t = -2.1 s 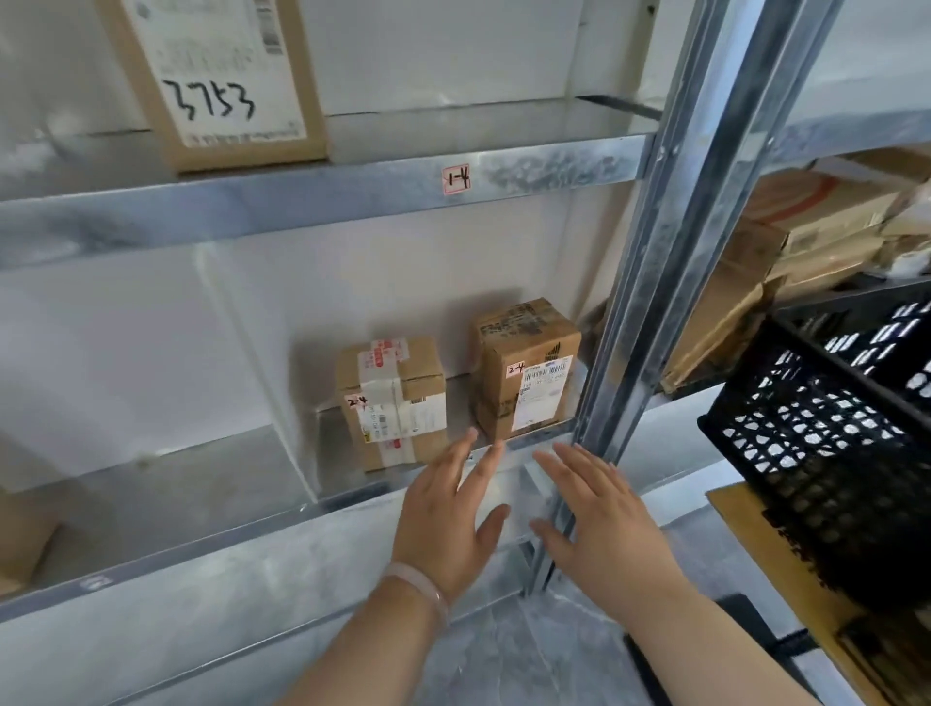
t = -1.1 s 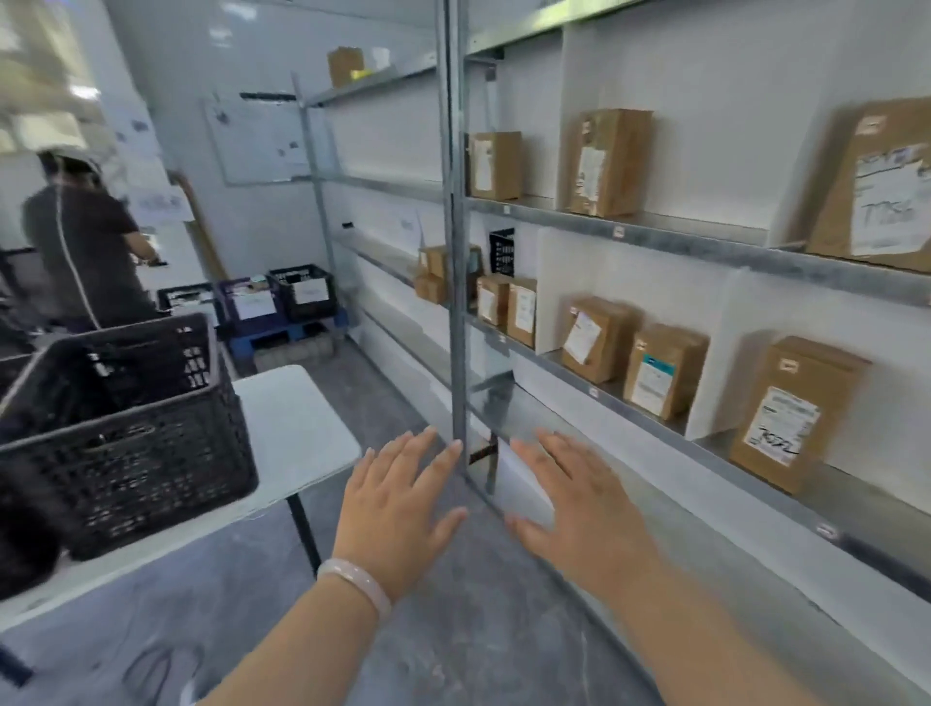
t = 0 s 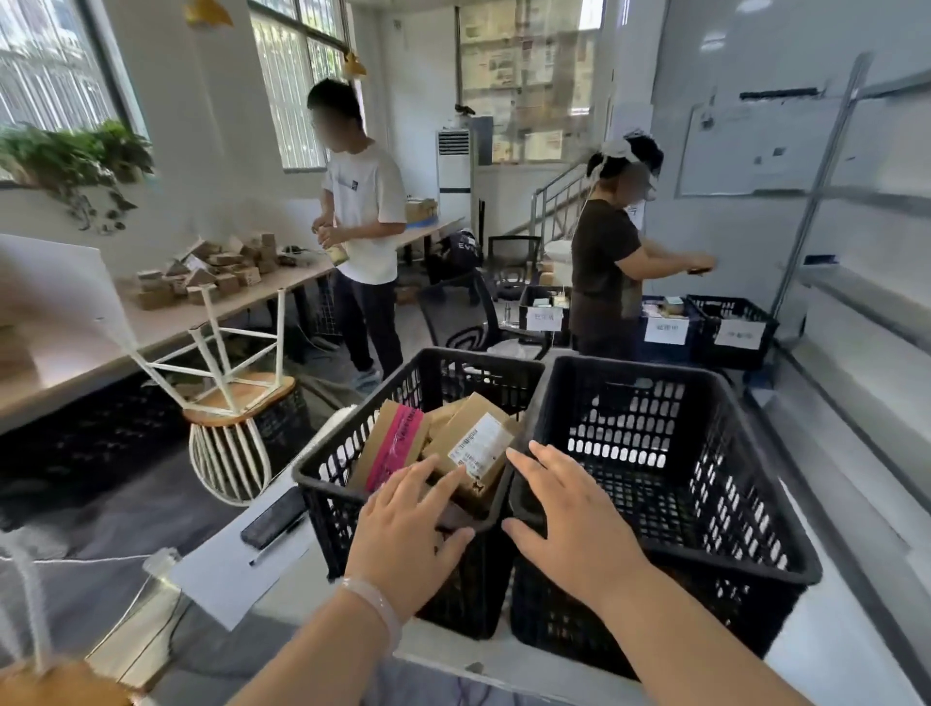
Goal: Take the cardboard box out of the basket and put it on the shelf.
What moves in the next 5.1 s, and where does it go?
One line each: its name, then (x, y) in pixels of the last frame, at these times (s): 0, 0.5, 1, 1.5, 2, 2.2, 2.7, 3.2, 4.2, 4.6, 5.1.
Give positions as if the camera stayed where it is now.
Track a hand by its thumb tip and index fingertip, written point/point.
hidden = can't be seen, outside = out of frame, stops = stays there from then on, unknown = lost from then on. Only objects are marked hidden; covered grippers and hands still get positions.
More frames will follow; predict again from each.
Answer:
cardboard box with 1-4 sticker: (473, 444) (473, 444) (473, 444) (477, 443) (459, 382) (455, 347) (468, 365) (464, 372) outside hidden hidden
left hand: (473, 523)/(461, 459) (464, 456)/(460, 411) (477, 449)/(481, 407) (478, 445)/(482, 403) (449, 375)/(440, 345) (440, 341)/(417, 323) (467, 360)/(443, 303) (470, 362)/(467, 331) outside unknown
right hand: (503, 517)/(510, 445) (485, 453)/(495, 406) (494, 430)/(510, 392) (504, 425)/(516, 389) (487, 398)/(506, 361) (469, 378)/(521, 360) (496, 363)/(550, 331) (499, 355)/(535, 318) outside unknown

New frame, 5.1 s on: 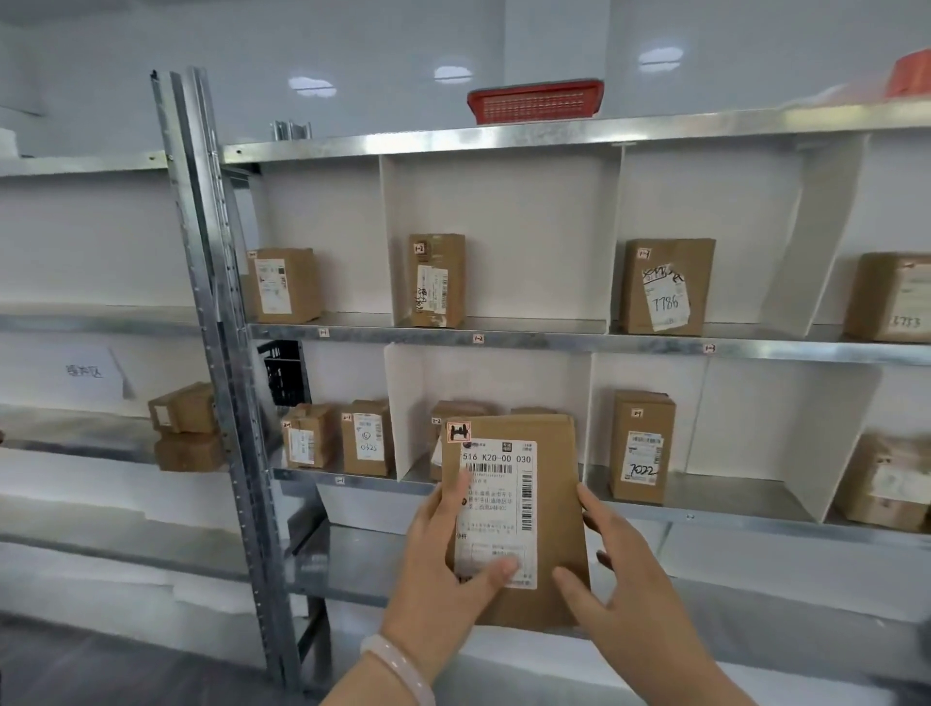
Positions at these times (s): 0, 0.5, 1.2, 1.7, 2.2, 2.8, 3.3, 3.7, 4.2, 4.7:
cardboard box with 1-4 sticker: (512, 520) (481, 412) (613, 399) (891, 406) outside outside outside outside outside outside
left hand: (515, 560)/(469, 471) (484, 445)/(455, 384) (616, 435)/(591, 371) (883, 447)/(852, 365) outside outside outside outside outside outside
right hand: (544, 566)/(588, 488) (502, 456)/(531, 396) (637, 449)/(655, 398) (924, 478)/outside outside outside outside outside outside outside

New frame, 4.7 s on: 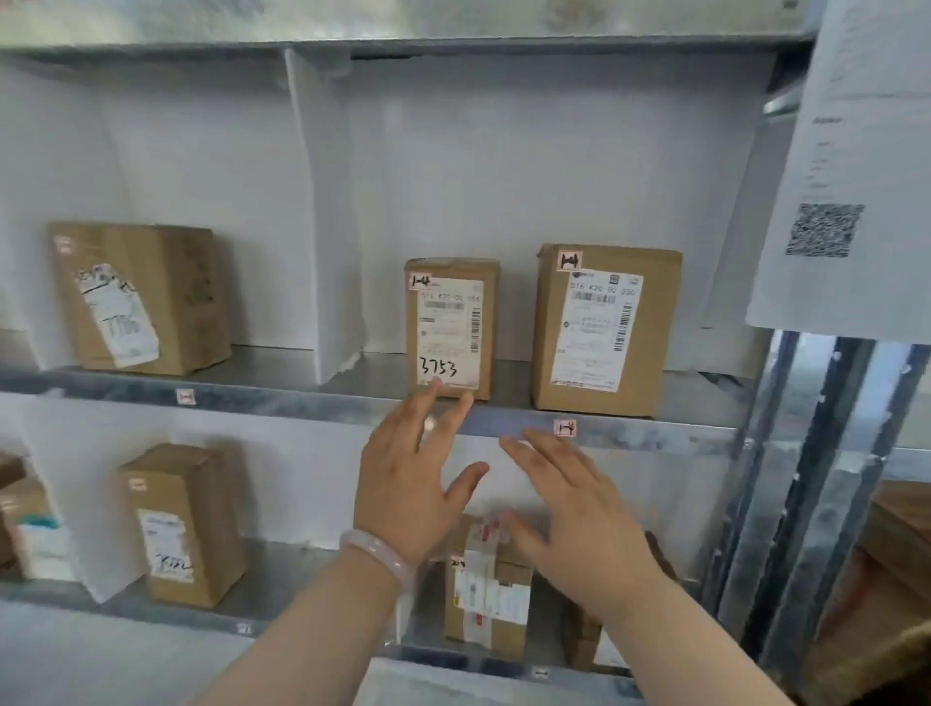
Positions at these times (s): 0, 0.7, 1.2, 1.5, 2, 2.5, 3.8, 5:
left hand: (486, 459)/(463, 393) outside unknown
right hand: (498, 511)/(501, 435) outside unknown

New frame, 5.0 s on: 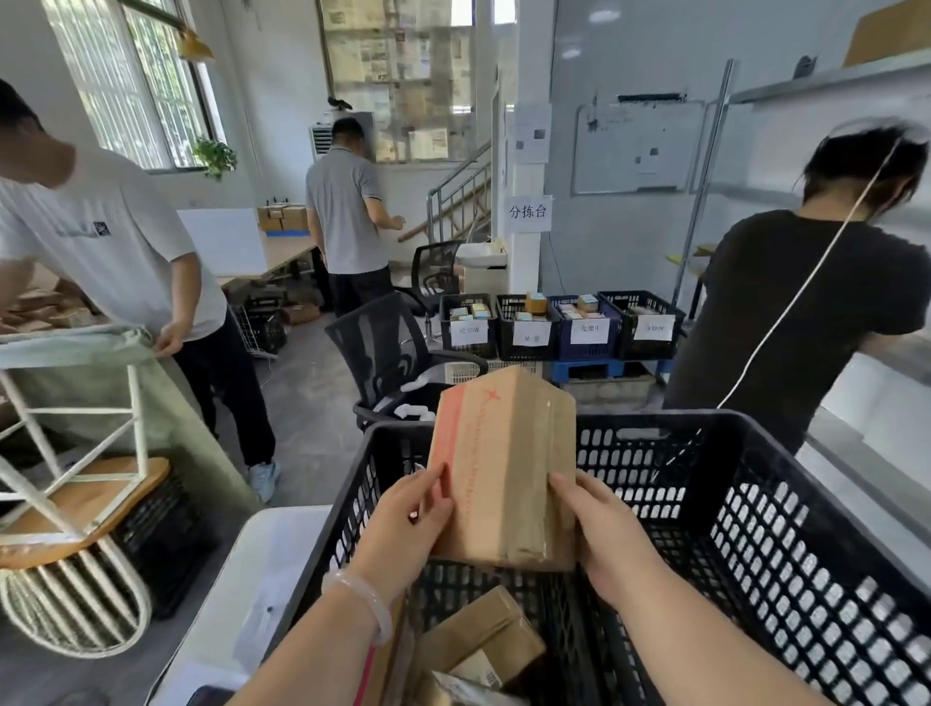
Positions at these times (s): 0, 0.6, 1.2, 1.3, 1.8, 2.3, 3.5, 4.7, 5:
cardboard box with red print and 1-2 sticker: (503, 469) (483, 446) (494, 445) (492, 442) (503, 461) (487, 542) hidden hidden hidden
left hand: (447, 496)/(445, 464) (502, 496)/(426, 426) (462, 474)/(426, 425) (463, 469)/(425, 422) (473, 465)/(384, 400) (473, 523)/(472, 452) outside unknown
right hand: (546, 475)/(539, 466) (503, 490)/(498, 441) (535, 480)/(560, 442) (540, 474)/(573, 444) (548, 481)/(603, 431) (519, 488)/(527, 426) unknown

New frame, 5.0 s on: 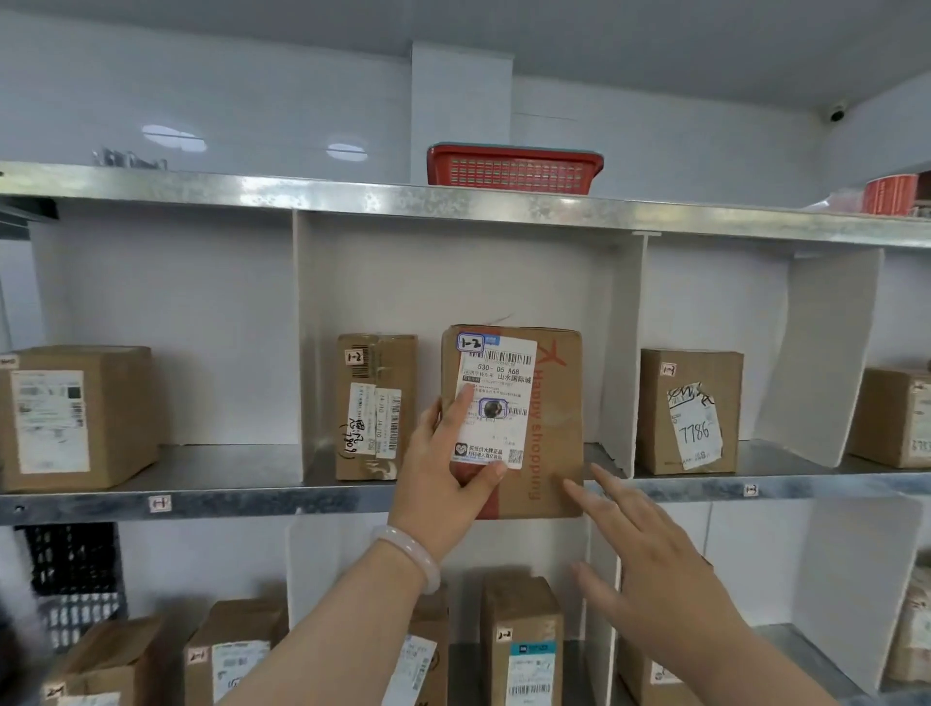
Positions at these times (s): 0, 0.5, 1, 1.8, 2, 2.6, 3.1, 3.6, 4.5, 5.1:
cardboard box with red print and 1-2 sticker: (512, 422) (535, 419) (519, 413) (505, 413) (501, 412) (488, 399) stops
left hand: (501, 464)/(471, 387) (512, 422)/(501, 379) (515, 431)/(501, 389) (513, 455)/(500, 397) (515, 455)/(494, 397) outside/(245, 701) unknown
right hand: (562, 561)/(572, 483) (577, 505)/(578, 446) (581, 484)/(569, 439) (568, 495)/(559, 451) (565, 499)/(558, 453) outside/(326, 672) unknown

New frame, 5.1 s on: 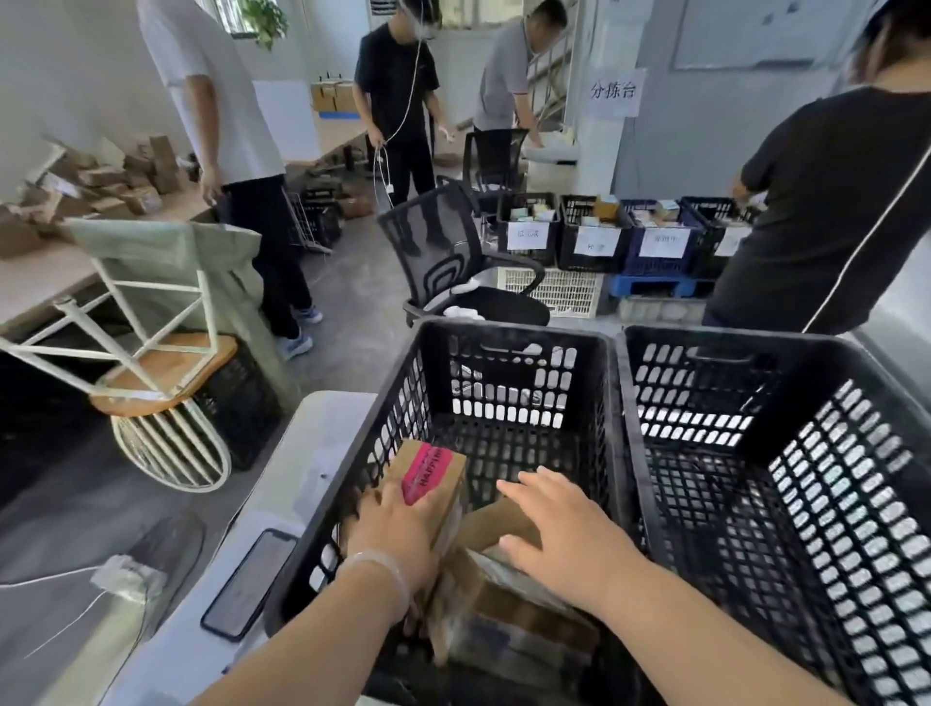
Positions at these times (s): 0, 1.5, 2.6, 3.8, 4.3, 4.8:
cardboard box with pink tape: (419, 502) outside hidden hidden hidden hidden
left hand: (423, 535)/(447, 475) outside unknown
right hand: (500, 528)/(497, 469) outside unknown

